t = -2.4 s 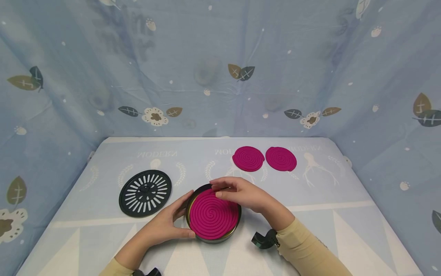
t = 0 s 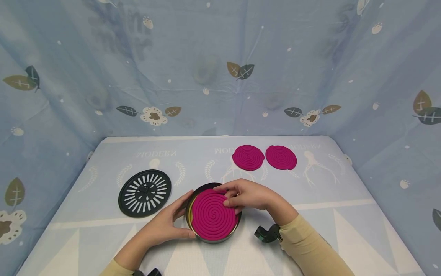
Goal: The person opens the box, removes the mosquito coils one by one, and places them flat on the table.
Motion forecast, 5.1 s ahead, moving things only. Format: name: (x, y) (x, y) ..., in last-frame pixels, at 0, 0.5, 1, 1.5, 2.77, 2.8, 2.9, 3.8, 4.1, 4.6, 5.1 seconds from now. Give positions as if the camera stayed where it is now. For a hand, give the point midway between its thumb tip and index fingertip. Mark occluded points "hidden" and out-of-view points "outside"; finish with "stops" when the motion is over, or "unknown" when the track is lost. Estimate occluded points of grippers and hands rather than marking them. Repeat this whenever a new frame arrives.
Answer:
magenta spiral mosquito coil: (214, 215) (213, 211) (218, 197) (229, 184) (267, 165) (269, 165) (272, 163) (299, 155) (305, 154) (312, 155) (314, 157)
right hand: (216, 199) (219, 194) (225, 183) (240, 173) (280, 160) (281, 159) (284, 159) (313, 152) (320, 152) (325, 154) (327, 156)

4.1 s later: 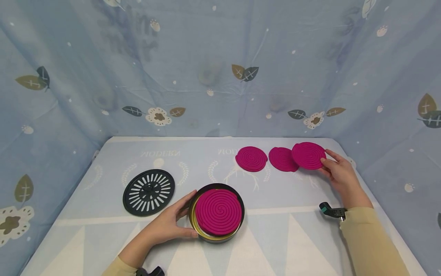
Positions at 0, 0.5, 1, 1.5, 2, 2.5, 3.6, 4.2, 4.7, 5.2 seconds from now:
magenta spiral mosquito coil: (309, 156) (315, 157) stops
right hand: (323, 154) (329, 156) (331, 158) (330, 159) (335, 160) (338, 160) (337, 154) (317, 150) (295, 150) (268, 157)

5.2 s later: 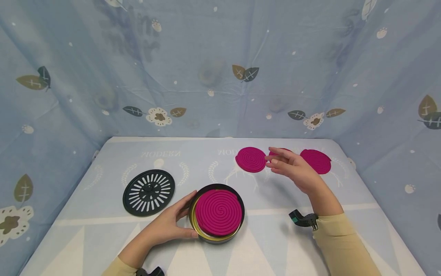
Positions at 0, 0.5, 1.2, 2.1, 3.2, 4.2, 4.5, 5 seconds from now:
right hand: (269, 157) (241, 170) (217, 185) (212, 190) (212, 188) (216, 191) (221, 195) (225, 199)

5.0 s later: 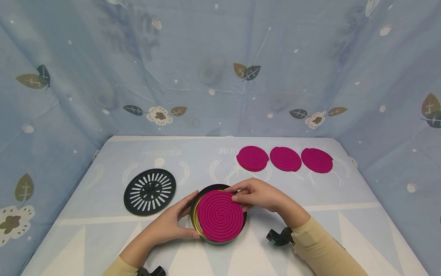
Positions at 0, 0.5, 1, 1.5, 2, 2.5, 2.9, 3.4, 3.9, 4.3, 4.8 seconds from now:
magenta spiral mosquito coil: (220, 216) (220, 216) (222, 213) (234, 202) (249, 192) (260, 185) (260, 186) (258, 189) stops
right hand: (226, 198) (228, 198) (234, 195) (247, 188) (263, 182) (275, 178) (274, 179) (272, 181) (271, 181) (272, 183) (276, 185)

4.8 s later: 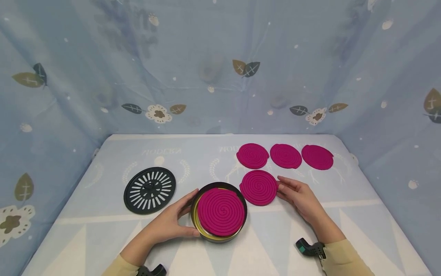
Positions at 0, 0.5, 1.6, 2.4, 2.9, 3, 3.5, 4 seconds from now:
right hand: (277, 183) (279, 183) (282, 183) (282, 182) (271, 180) (267, 178) (243, 176) (223, 185)

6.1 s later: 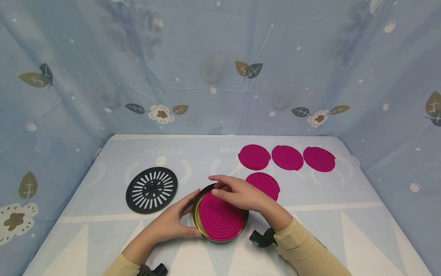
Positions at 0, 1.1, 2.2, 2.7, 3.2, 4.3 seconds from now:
magenta spiral mosquito coil: (221, 215) (222, 215) (222, 215) (225, 207) (242, 197) (284, 190)
right hand: (208, 186) (219, 191) (227, 199) (235, 191) (257, 184) (302, 184)

